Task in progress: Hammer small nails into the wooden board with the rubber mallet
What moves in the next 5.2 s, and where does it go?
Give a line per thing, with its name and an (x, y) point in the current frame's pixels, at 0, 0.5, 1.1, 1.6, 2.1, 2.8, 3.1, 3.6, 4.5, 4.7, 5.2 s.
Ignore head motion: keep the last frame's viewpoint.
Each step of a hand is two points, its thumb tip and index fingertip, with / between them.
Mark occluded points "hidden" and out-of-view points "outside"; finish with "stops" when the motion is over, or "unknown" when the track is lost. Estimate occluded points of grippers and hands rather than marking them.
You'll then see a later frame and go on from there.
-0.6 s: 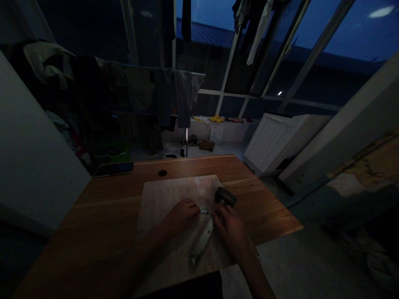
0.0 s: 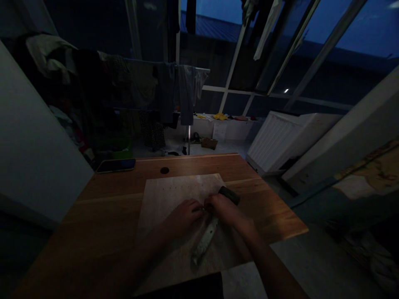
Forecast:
rubber mallet with white handle: (215, 218) (215, 218) (215, 218) (215, 218) (215, 218) (215, 218) (215, 218) (215, 218) (215, 218) (215, 218) (225, 214)
left hand: (201, 219)/(205, 217) (204, 224)/(208, 221) (203, 226)/(205, 221) (204, 226)/(205, 219) (206, 228)/(209, 217) (199, 201)/(197, 204) (200, 202)/(199, 204) (199, 210)/(199, 209) (206, 185)/(207, 188) (207, 183)/(210, 185) (209, 183)/(212, 182)
right hand: (210, 207)/(204, 211) (211, 207)/(206, 212) (212, 207)/(208, 212) (211, 204)/(204, 206) (212, 205)/(203, 206) (220, 202)/(217, 204) (223, 210)/(221, 210) (222, 210)/(218, 208) (217, 209)/(214, 205) (217, 211)/(215, 204) (223, 209)/(225, 205)

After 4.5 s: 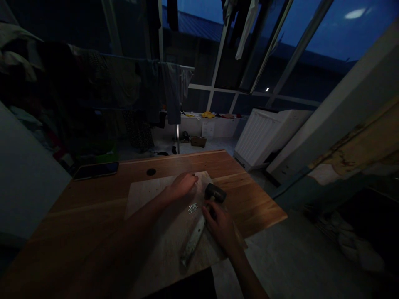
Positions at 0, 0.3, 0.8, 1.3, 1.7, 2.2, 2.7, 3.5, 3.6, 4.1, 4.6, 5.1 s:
rubber mallet with white handle: (205, 213) (205, 213) (212, 211) (220, 207) (216, 202) (217, 202) (218, 202) (212, 191) stops
left hand: (194, 184)/(196, 187) (195, 182)/(199, 184) (197, 181)/(200, 181) (198, 182)/(200, 180) (198, 183)/(200, 179) stops
right hand: (205, 207)/(202, 203) (205, 208)/(203, 202) (211, 206)/(213, 202) (215, 194)/(212, 199) (211, 197)/(209, 190) (212, 198)/(209, 192) (213, 197)/(211, 196) (208, 186)/(207, 186) stops

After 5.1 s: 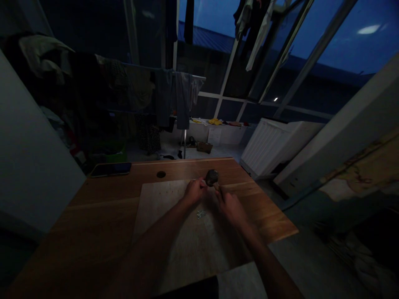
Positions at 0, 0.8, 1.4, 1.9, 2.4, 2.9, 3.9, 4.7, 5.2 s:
rubber mallet with white handle: (221, 198) (227, 208) (227, 209) (227, 209) (226, 208) (227, 209) (220, 204) (214, 200) (215, 196)
left hand: (205, 188)/(208, 183) (206, 190)/(208, 182) (199, 212)/(197, 210) (200, 206)/(200, 205) (194, 189)/(197, 191) (198, 187)/(202, 187) stops
right hand: (216, 191)/(214, 191) (224, 203)/(221, 201) (224, 203)/(221, 201) (224, 203)/(221, 201) (224, 203)/(221, 199) (224, 203)/(221, 201) (217, 198)/(213, 196) (210, 193)/(207, 190) (210, 190)/(207, 185)

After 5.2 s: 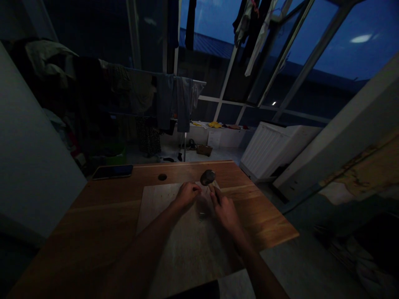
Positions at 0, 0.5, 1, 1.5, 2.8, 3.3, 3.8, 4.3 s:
rubber mallet with white handle: (216, 199) (225, 207) (225, 213) (226, 212) (225, 212) (211, 201) (208, 203) (208, 202)
left hand: (200, 190)/(202, 192) (200, 191)/(201, 192) (197, 194)/(198, 194) (200, 216)/(201, 216) (191, 192)/(195, 189) (192, 192)/(195, 188) (192, 193)/(195, 190) (192, 193)/(194, 192)
right hand: (211, 193)/(208, 188) (221, 202)/(218, 197) (223, 208)/(219, 202) (223, 207)/(218, 201) (223, 207)/(218, 203) (208, 196)/(205, 192) (204, 198)/(201, 194) (204, 197)/(201, 193)

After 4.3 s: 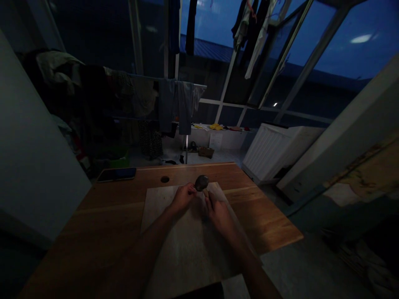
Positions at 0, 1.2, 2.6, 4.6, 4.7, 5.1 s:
rubber mallet with white handle: (211, 203) (222, 213) (222, 213) hidden (217, 214) (217, 213)
left hand: (194, 195)/(196, 193) (194, 215)/(196, 215) (188, 195)/(192, 196) (204, 214)/(207, 214) (205, 217)/(210, 219) (201, 214)/(208, 214)
right hand: (206, 198)/(203, 195) (219, 209)/(214, 204) (219, 209)/(214, 205) unknown

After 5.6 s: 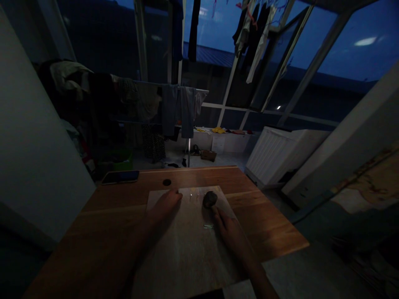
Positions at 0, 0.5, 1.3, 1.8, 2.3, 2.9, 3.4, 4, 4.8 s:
rubber mallet with white handle: (219, 218) (219, 218) (204, 205) (197, 209) (212, 213) (220, 219) (220, 219) (220, 218) (209, 210)
small metal nail: hidden hidden hidden hidden hidden hidden (186, 200) (178, 196) (178, 197)
right hand: (215, 214)/(210, 208) (215, 213)/(210, 208) (198, 199)/(194, 195) (194, 204)/(190, 200) (206, 208)/(203, 203) (217, 215)/(211, 209) (216, 214)/(211, 208) (216, 214)/(212, 208) (204, 205)/(201, 199)

